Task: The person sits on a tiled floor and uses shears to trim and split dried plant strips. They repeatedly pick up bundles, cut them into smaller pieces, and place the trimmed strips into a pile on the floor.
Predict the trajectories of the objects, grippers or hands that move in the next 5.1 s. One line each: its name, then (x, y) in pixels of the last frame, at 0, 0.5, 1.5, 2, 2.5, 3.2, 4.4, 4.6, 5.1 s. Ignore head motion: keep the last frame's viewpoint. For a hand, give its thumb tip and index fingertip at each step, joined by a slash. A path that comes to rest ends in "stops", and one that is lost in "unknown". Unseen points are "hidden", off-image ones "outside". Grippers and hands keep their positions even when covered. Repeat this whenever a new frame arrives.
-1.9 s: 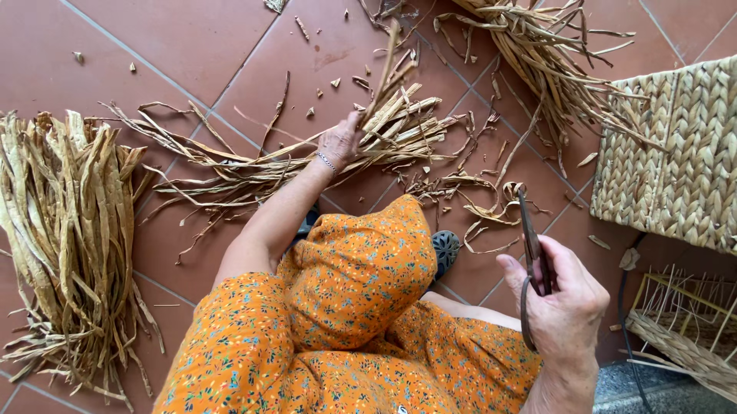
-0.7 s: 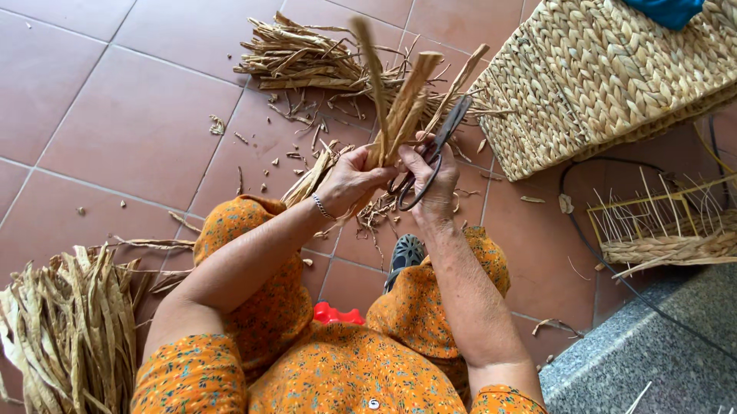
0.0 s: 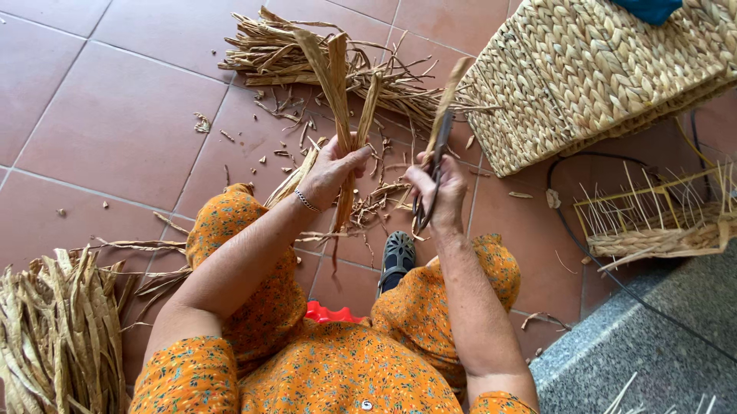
dark metal shears: (434, 167) (392, 186) (423, 168) (422, 170) (422, 168) (419, 163) (403, 178) (417, 173) (402, 179)
bunch of long dried plant strips: (348, 129) (358, 129) (385, 176) (384, 177) (381, 170) (379, 178) (348, 166) (349, 169) (353, 162)
left hand: (369, 152)/(370, 145) (371, 155)/(377, 158) (383, 184)/(396, 195) (370, 194)/(384, 185) (380, 197)/(384, 182) (377, 205)/(379, 175) (363, 170)/(365, 177) (364, 172)/(370, 181) (356, 160)/(363, 168)
right hand: (412, 168)/(420, 158) (373, 190)/(379, 181) (404, 169)/(410, 163) (402, 169)/(408, 166) (397, 167)/(405, 164) (399, 163)/(403, 151) (400, 167)/(387, 179) (425, 158)/(398, 170) (407, 168)/(384, 169)

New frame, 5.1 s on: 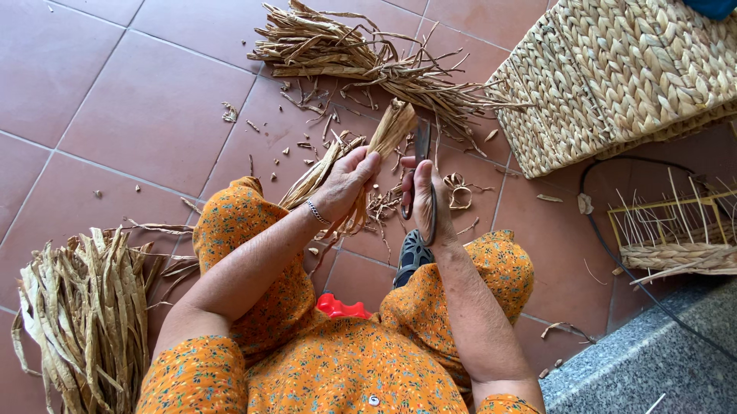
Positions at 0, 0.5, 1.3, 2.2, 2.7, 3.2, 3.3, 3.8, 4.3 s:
dark metal shears: (421, 175) (424, 174) (421, 175) (412, 177) (412, 178) (423, 170) (419, 168) (468, 165) (396, 199)
bunch of long dried plant strips: (373, 155) (375, 160) (375, 164) (366, 163) (368, 164) (373, 165) (375, 171) (397, 167) (332, 149)
left hand: (376, 154)/(383, 162) (380, 163)/(384, 167) (382, 168)/(386, 172) (370, 157)/(373, 161) (371, 158)/(374, 165) (371, 160)/(377, 175) (375, 163)/(376, 181) (356, 151)/(367, 164) (317, 115)/(332, 122)
right hand: (427, 164)/(404, 163) (422, 166)/(404, 167) (430, 163)/(406, 174) (409, 170)/(400, 176) (410, 168)/(398, 177) (401, 162)/(402, 166) (396, 163)/(395, 170) (454, 141)/(448, 153) (371, 213)/(375, 207)

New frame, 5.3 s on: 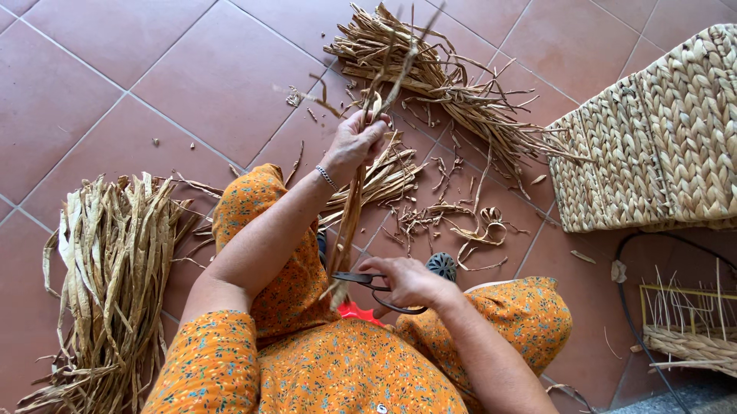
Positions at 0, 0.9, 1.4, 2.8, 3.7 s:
dark metal shears: (374, 285) (435, 219) (457, 216) (411, 215) (475, 201)
bunch of long dried plant strips: (363, 155) (390, 177) (390, 185) (360, 190) hidden
left hand: (383, 124)/(385, 122) (408, 186)/(406, 177) (406, 176)/(401, 190) (379, 166)/(391, 171) unknown
right hand: (378, 315)/(364, 270) (437, 207)/(417, 212) (445, 211)/(450, 188) (445, 201)/(389, 199) (508, 182)/(464, 192)

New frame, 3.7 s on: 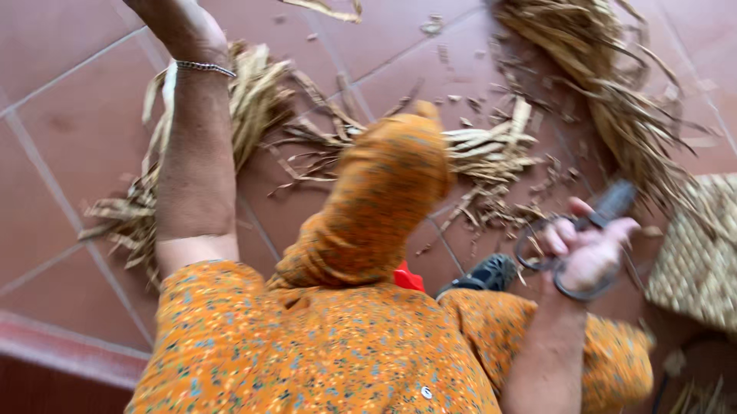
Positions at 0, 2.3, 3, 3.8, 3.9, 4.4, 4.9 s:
dark metal shears: (582, 230) (692, 317) (690, 319) (687, 314) (682, 316) (687, 367) (652, 378)
right hand: (639, 228)/(574, 214) (719, 309)/(673, 287) (714, 311)/(667, 288) (699, 301)/(658, 282) (697, 302)/(658, 284) (669, 342)/(663, 340) (639, 351)/(654, 353)

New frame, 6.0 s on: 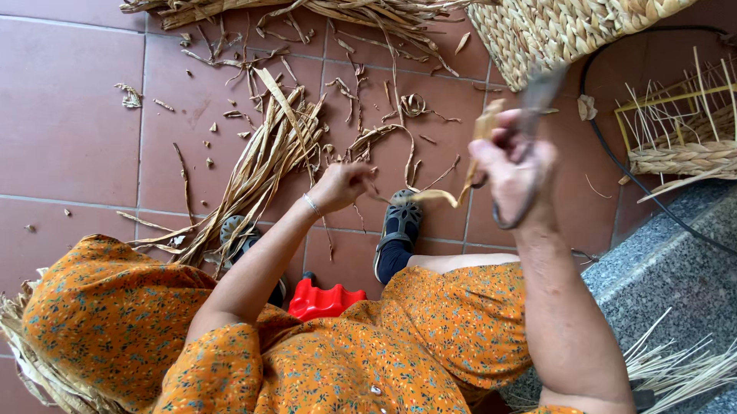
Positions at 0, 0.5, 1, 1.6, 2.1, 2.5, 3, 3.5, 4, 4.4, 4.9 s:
dark metal shears: (524, 144) (526, 155) (499, 150) (440, 142) (455, 82) (526, 64) (480, 101) (468, 105) (455, 92) (437, 106) (414, 118)
small bunch of curled dried strips: (466, 178) (472, 187) (463, 178) (402, 163) (405, 112) (423, 117) (428, 159) (428, 153) (400, 122) (391, 122) (375, 119)
left hand: (368, 184)/(374, 177) (374, 168)/(368, 152) (374, 140)/(379, 135) (385, 126)/(397, 119) (375, 148)/(388, 156) (335, 194)/(342, 207) (309, 116)/(301, 107) (321, 103)/(319, 93) (374, 162)/(378, 147) (371, 155)/(362, 141) (366, 120)/(367, 107)
right hand: (478, 146)/(497, 126) (488, 163)/(502, 146) (465, 161)/(475, 136) (410, 154)/(412, 133) (414, 100)/(426, 75) (470, 71)/(493, 45) (443, 129)/(450, 100) (433, 121)/(432, 103) (414, 109)/(427, 82) (398, 127)/(406, 103) (378, 130)/(389, 110)

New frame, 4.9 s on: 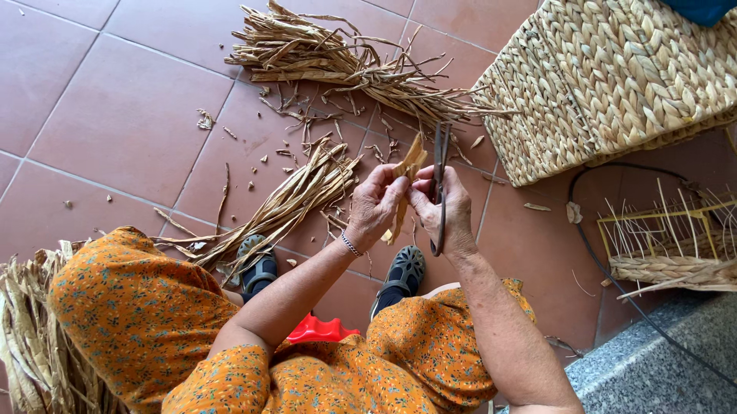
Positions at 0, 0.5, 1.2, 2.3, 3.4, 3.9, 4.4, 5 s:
dark metal shears: (439, 186) (426, 199) (419, 208) (461, 195) (430, 178) (426, 181) (404, 195) (402, 197)
small bunch of curled dried strips: (404, 184) (383, 172) (377, 172) (267, 155) hidden hidden hidden hidden
small bunch of wide dried strips: hidden hidden hidden hidden (355, 162) (387, 194) (364, 192) (354, 196)
left hand: (401, 180)/(403, 172) (388, 174)/(389, 161) (380, 172)/(382, 165) (269, 157)/(267, 161) (345, 198)/(344, 190) (373, 226)/(378, 221) (366, 155)/(368, 156) (371, 171)/(372, 169)
right hand: (410, 189)/(420, 177) (414, 187)/(413, 183) (413, 194)/(401, 199) (473, 181)/(441, 190) (405, 178)/(410, 174) (399, 180)/(402, 168) (383, 199)/(382, 192) (390, 188)/(383, 187)

